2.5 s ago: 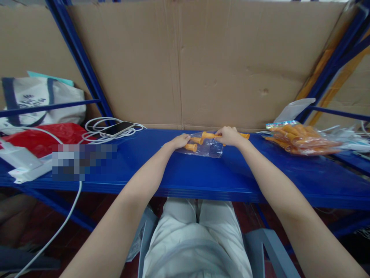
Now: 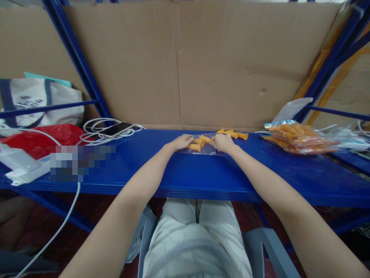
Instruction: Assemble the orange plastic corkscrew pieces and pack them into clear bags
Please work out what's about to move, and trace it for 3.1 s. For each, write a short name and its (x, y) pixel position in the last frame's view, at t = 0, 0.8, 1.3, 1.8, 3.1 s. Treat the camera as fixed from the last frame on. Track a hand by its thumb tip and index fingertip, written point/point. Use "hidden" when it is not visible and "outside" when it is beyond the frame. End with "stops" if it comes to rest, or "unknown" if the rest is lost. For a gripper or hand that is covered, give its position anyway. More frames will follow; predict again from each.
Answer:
orange plastic corkscrew piece: (206, 140) (204, 140) (201, 138) (199, 137) (195, 137)
right hand: (210, 142)/(213, 142) (214, 144)/(215, 142) (208, 139)/(210, 135) (208, 140)/(210, 136) (202, 139)/(204, 141)

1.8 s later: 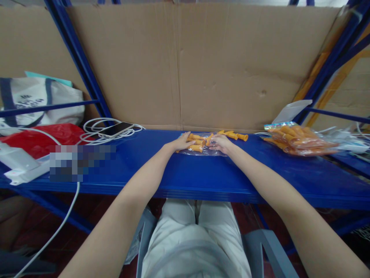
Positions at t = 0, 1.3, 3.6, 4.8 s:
clear plastic bag: (199, 145) (199, 145) (192, 140) (193, 142)
orange plastic corkscrew piece: (232, 136) (232, 136) (230, 135) (212, 141)
left hand: (195, 142)/(190, 132) (193, 140)/(192, 133) (185, 136)/(187, 138) (183, 136)/(183, 131)
right hand: (208, 141)/(210, 137) (202, 140)/(204, 142) (226, 136)/(229, 135) (210, 144)/(206, 143)

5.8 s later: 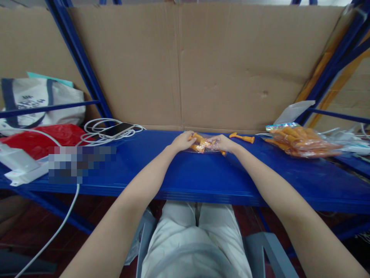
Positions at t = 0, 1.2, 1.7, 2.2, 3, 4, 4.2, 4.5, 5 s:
clear plastic bag: (200, 144) (199, 143) (198, 143) (201, 143) (193, 140) (199, 141) stops
orange plastic corkscrew piece: (247, 139) (247, 139) (247, 139) (239, 142) (229, 147) (214, 138) (215, 138) (211, 139) (209, 138)
left hand: (195, 138)/(195, 134) (192, 137)/(186, 136) (188, 136)/(183, 134) (189, 136)/(190, 133) (184, 135)/(186, 136) (188, 133)/(190, 134) stops
right hand: (205, 148)/(203, 144) (213, 143)/(217, 145) (207, 147)/(206, 151) (238, 131)/(237, 126) (237, 146)/(228, 143) (224, 139)/(220, 137) (224, 141)/(221, 138) (218, 143)/(216, 139) (216, 138)/(214, 137)

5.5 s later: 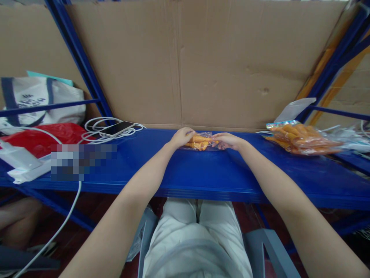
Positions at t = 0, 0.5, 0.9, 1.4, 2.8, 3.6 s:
right hand: (210, 139)/(208, 139) (209, 140)/(214, 137) (208, 145)/(203, 140) (210, 135)/(209, 127) (208, 141)/(211, 141) (216, 123)/(214, 131)

